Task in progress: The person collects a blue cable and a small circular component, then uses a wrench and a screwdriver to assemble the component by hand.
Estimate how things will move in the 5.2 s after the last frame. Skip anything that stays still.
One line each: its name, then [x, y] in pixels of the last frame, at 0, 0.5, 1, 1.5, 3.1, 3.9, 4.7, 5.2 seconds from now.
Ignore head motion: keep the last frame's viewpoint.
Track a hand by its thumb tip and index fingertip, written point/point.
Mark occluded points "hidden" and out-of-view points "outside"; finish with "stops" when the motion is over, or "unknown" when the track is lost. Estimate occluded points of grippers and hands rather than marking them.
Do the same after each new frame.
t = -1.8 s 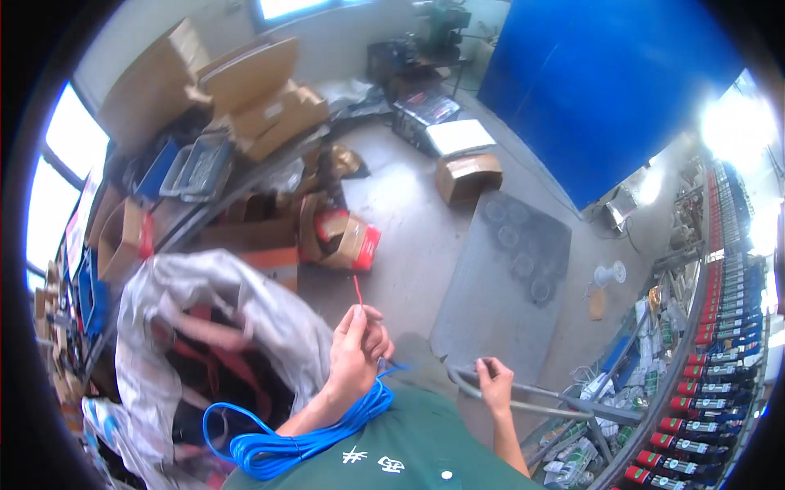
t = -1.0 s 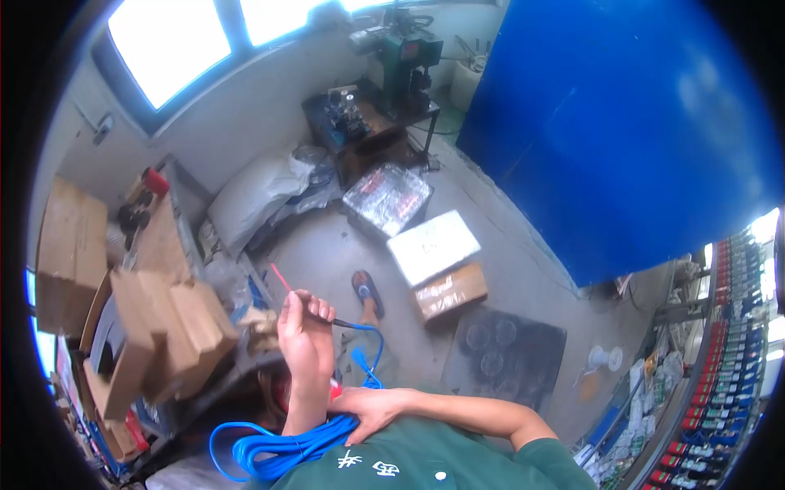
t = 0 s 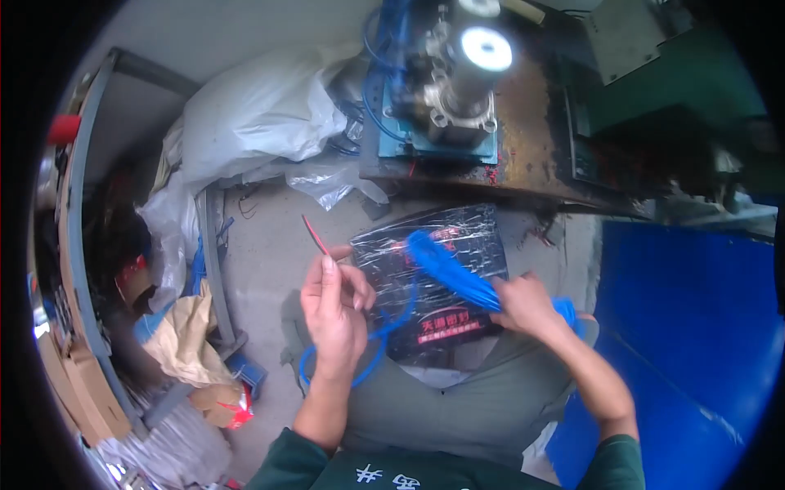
coiled blue cable: [472, 282] [459, 295] [454, 292] [453, 291] [458, 292] [458, 356] [494, 313] [493, 314]
left hand: [336, 263]/[357, 252] [452, 213]/[457, 216] [429, 166]/[436, 172] [425, 155]/[432, 167] [418, 153]/[429, 167] [630, 248]/[627, 250] [657, 195]/[655, 198] unknown
right hand: [494, 318]/[497, 300] [464, 278]/[459, 262] [466, 282]/[463, 257] [468, 283]/[464, 257] [466, 282]/[464, 258] [649, 251]/[638, 242] [669, 193]/[665, 190] [666, 192]/[662, 191]

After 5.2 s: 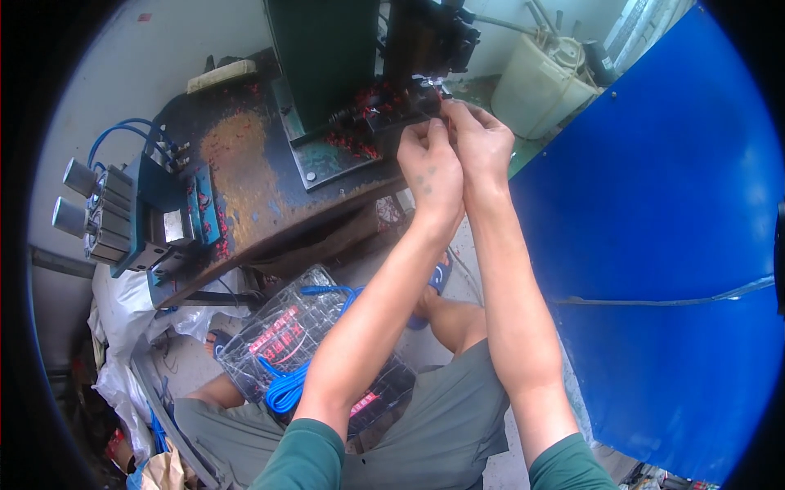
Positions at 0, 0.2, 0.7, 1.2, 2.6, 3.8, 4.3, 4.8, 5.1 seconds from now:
coiled blue cable: [288, 388] [288, 388] [286, 388] [288, 387] outside hidden hidden hidden hidden
right hand: [447, 101]/[445, 107] [443, 98]/[442, 102] [454, 100]/[458, 104] [448, 101]/[457, 109] [258, 439]/[247, 406] unknown

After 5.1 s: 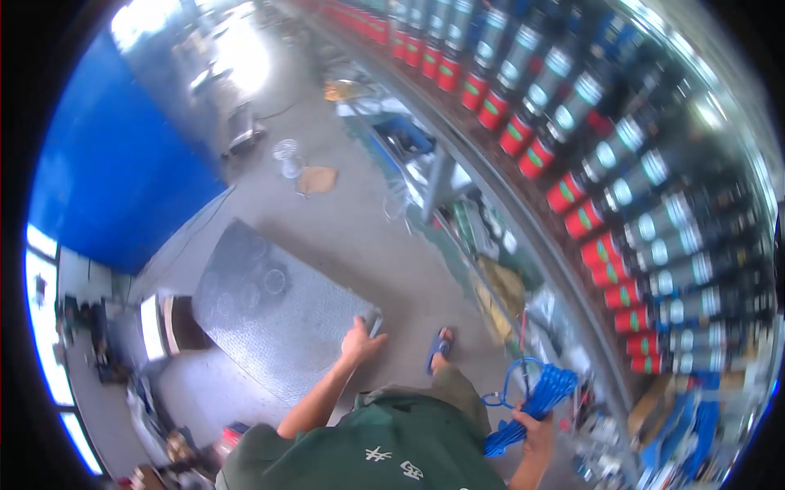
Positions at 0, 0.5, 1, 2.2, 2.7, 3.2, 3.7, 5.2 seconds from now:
coiled blue cable: [534, 408] [399, 135] [293, 113] [232, 93] [241, 93] [262, 86] [281, 109] [223, 174]
gray platform cart: [280, 318] [290, 335] stops
power cord with yellow plug: hidden hidden hidden [318, 64] [333, 62] [295, 79] [230, 171] [124, 226]
left hand: [378, 339]/[357, 328] [395, 220]/[360, 207] [310, 114]/[308, 119] [241, 85]/[241, 90] [253, 76]/[255, 79] [269, 77]/[270, 78] [288, 97]/[291, 102] [221, 164]/[223, 165]
right hand: [514, 415]/[525, 402] [397, 150]/[401, 150] [355, 66]/[357, 71] [299, 51]/[298, 54] [315, 55]/[314, 54] [277, 68]/[277, 68] [206, 124]/[211, 122] [103, 213]/[105, 217]

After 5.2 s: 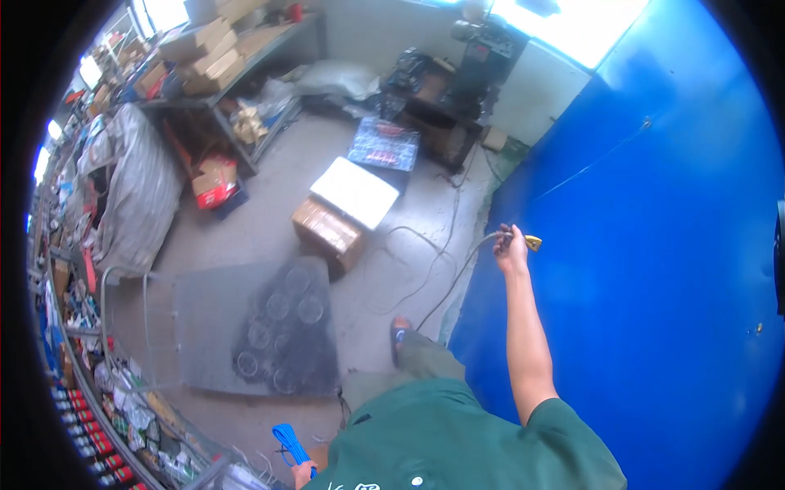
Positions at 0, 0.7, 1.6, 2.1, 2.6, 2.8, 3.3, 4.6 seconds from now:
coiled blue cable: [294, 448] [315, 350] [328, 472] outside outside hidden [77, 403] hidden
power cord with yellow plug: [513, 238] [543, 154] [447, 237] [447, 237] hidden hidden hidden hidden
left hand: [315, 457]/[313, 456] [328, 370]/[322, 366] [352, 478]/[349, 479] outside outside unknown
right hand: [517, 226]/[505, 227] [554, 149]/[543, 143] [361, 314]/[362, 315] [391, 362]/[395, 362] [198, 414]/[202, 411] [125, 459]/[123, 455] [85, 400]/[84, 396] [55, 185]/[55, 188]

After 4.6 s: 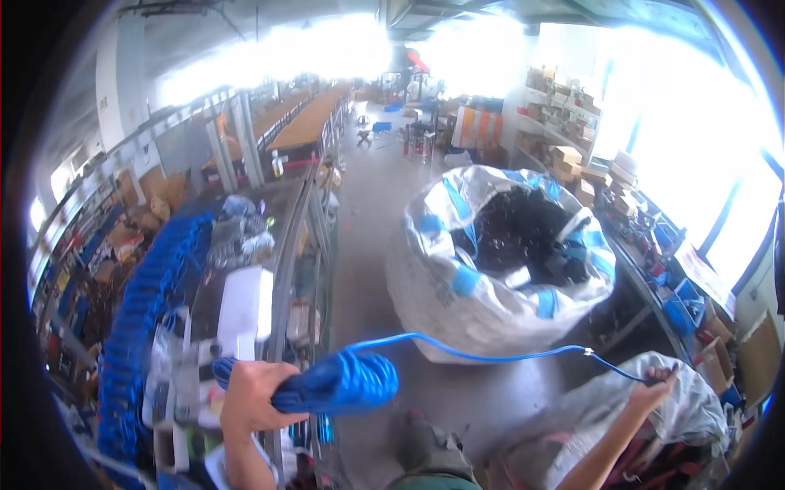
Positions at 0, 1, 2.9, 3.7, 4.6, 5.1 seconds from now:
coiled blue cable: [325, 383] [323, 127] [314, 75] [370, 87] [393, 124] [395, 119]
left hand: [306, 414]/[294, 381] [323, 112]/[322, 107] unknown
right hand: [675, 368]/[665, 368] [406, 141]/[398, 142] [385, 123]/[385, 122] [413, 105]/[413, 106] [394, 122]/[395, 123] [400, 118]/[401, 119]

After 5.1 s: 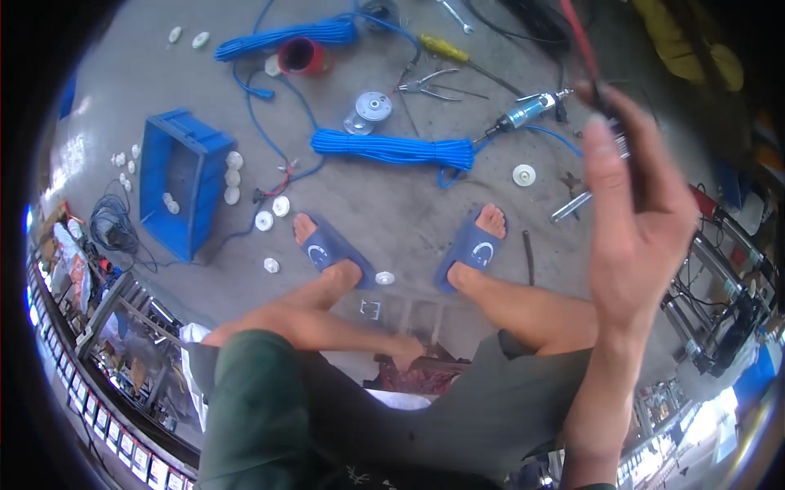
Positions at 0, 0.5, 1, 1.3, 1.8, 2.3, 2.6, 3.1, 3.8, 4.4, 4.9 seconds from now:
coiled blue cable: [392, 148] [420, 363] [408, 441] outside [330, 462] [327, 461] [342, 470] [353, 464] [367, 480] [371, 457] [374, 465]
red folding stool: [420, 365] [426, 456] hidden hidden hidden hidden hidden hidden hidden hidden hidden
round metal end cap: [373, 107] [353, 121] [282, 183] [157, 391] [216, 455] [244, 473] [261, 475] [266, 442] [302, 420] [344, 423] [345, 442]
left hand: [405, 369]/[411, 363] [403, 113]/[381, 79] [294, 236]/[288, 110] [112, 408]/[115, 374] [163, 453]/[159, 447] outside/[203, 441] outside/[246, 432] outside/[236, 390] [206, 448]/[312, 388] [292, 448]/[360, 402] [305, 473]/[352, 428]
right hand: [597, 136]/[591, 98] [666, 368]/[686, 321] [552, 448]/[579, 423] outside [397, 475]/[370, 488] [421, 477]/[393, 483] [424, 480]/[396, 485] outside/[436, 480] [391, 477]/outside [372, 451]/[366, 472] [367, 465]/[380, 474]

